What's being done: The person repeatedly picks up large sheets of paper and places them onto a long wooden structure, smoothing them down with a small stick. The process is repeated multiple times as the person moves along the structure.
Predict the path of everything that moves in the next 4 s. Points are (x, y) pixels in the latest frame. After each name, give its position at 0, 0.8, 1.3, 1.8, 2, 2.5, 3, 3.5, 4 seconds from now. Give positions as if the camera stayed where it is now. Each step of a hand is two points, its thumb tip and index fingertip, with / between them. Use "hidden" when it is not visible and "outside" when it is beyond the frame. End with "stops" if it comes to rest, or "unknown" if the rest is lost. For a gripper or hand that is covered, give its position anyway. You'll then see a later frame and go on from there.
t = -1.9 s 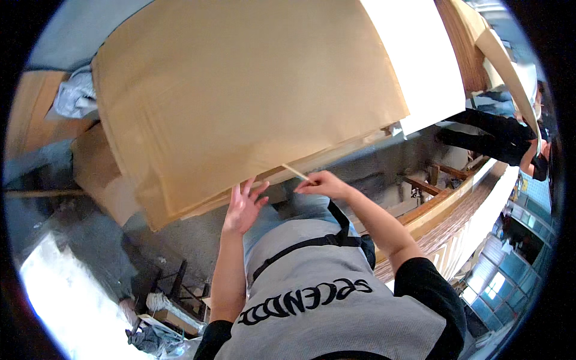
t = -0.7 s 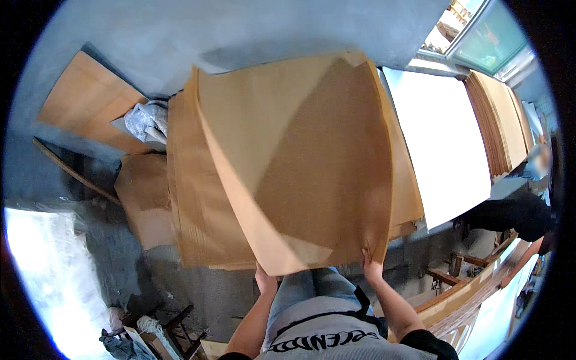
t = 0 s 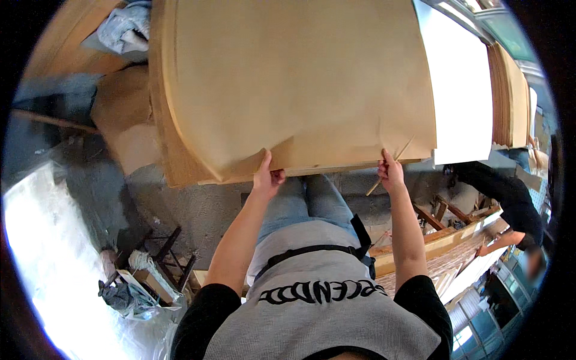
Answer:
thin wooden stick: (389, 167) (389, 183) (431, 170) (433, 172) (434, 169) (477, 153) (296, 147) (262, 165) (409, 179)
large brown paper sheets: (297, 76) (315, 73) (306, 71) (305, 72) (308, 74) (296, 64) (233, 61) (306, 177) (185, 130)
large white paper sheet: (459, 90) (459, 90) (459, 90) (459, 90) (459, 90) (467, 84) (374, 91) (300, 62) (318, 81)
left hand: (269, 152)/(278, 158) (268, 169)/(275, 170) (250, 168)/(256, 173) (250, 170)/(253, 171) (252, 171)/(256, 172) (270, 171)/(269, 169) (290, 167)/(288, 163) (290, 172)/(293, 168) (277, 173)/(286, 173)
right hand: (387, 151)/(385, 157) (384, 161)/(383, 170) (426, 165)/(426, 167) (427, 168)/(426, 166) (428, 167)/(428, 163) (480, 145)/(476, 145) (286, 136)/(287, 137) (253, 167)/(252, 168) (414, 159)/(411, 159)

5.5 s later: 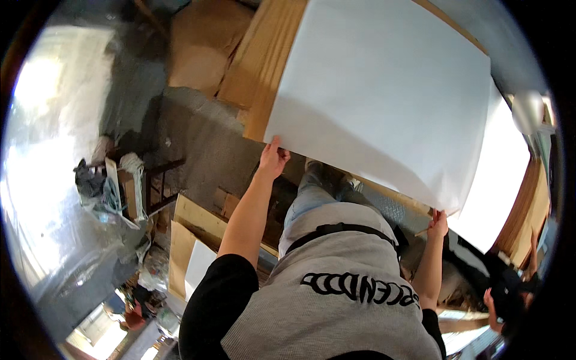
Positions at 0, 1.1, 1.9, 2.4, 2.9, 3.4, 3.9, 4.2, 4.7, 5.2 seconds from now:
thin wooden stick: (436, 224) (424, 216) (440, 217) outside (234, 337) (174, 260) (201, 215) (204, 213) (200, 215) (197, 217)
large brown paper sheets: (270, 90) (270, 90) (451, 27) hidden outside outside (301, 338) (304, 340) (304, 343) (308, 345)
large white paper sheet: (387, 103) (402, 106) (466, 135) (382, 252) (286, 322) (234, 344) (251, 309) (250, 308) (255, 312) (257, 312)
left hand: (275, 137)/(278, 143) (273, 134)/(276, 142) (374, 30)/(371, 33) unknown
right hand: (444, 210)/(440, 210) (429, 203)/(423, 205) (439, 211)/(429, 211) outside outside (169, 270)/(174, 266) (199, 226)/(204, 222) (201, 224)/(204, 221) (197, 226)/(202, 222) (196, 228)/(201, 225)

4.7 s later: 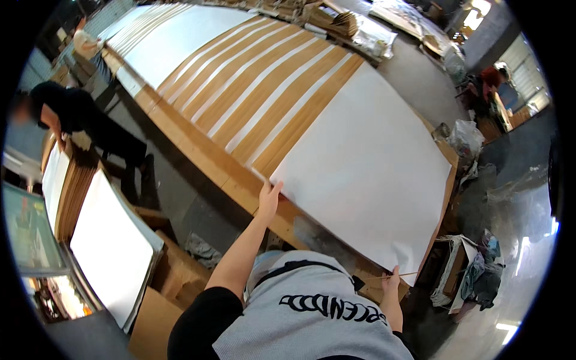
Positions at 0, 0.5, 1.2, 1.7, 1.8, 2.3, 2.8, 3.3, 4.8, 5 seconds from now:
thin wooden stick: (391, 276) (394, 276) (389, 277) (395, 278) (394, 281) (374, 278) (380, 295) (376, 271) (119, 236) (79, 245)
large brown paper sheets: (308, 117) (303, 120) (304, 118) (333, 123) (337, 123) (331, 115) (315, 126) stops
large white paper sheet: (369, 166) (367, 167) (361, 166) (375, 185) (377, 187) (380, 189) (368, 173) (398, 179) (130, 297) (98, 282)
left hand: (280, 183)/(282, 182) (269, 178)/(271, 185) (267, 178)/(267, 185) (259, 173)/(260, 179) (257, 173)/(258, 180) (257, 173)/(258, 179) (261, 173)/(255, 172) (349, 186)/(348, 180) (185, 355)/(184, 353) (181, 343)/(178, 341)
right hand: (398, 266)/(393, 265) (400, 266)/(395, 264) (397, 267)/(394, 265) (403, 265)/(395, 267) (401, 268)/(393, 270) (381, 266)/(378, 264) (391, 282)/(388, 281) (377, 266)/(363, 273) (114, 246)/(119, 246) (78, 254)/(79, 253)

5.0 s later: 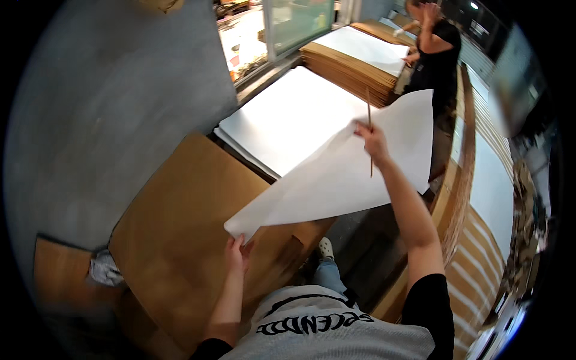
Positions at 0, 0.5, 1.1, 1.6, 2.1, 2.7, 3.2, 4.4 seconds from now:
thin wooden stick: (370, 132) (387, 147) (397, 158) (394, 162) (372, 164) (186, 285) (181, 272) (213, 290)
large white paper sheet: (347, 171) (358, 87) (330, 97) (315, 128) (314, 137) (303, 141) stops
left hand: (240, 236)/(239, 228) (268, 193)/(261, 183) (303, 208)/(303, 205) (314, 212)/(314, 212) (293, 236)/(295, 237) (196, 325)/(189, 315) (206, 331)/(201, 320) (176, 312)/(174, 308)
right hand: (360, 127)/(356, 125) (435, 87)/(436, 78) (390, 154)/(390, 156) (387, 154)/(387, 158) (362, 157)/(363, 164) (184, 285)/(180, 282) (179, 277)/(175, 275) (211, 289)/(206, 288)

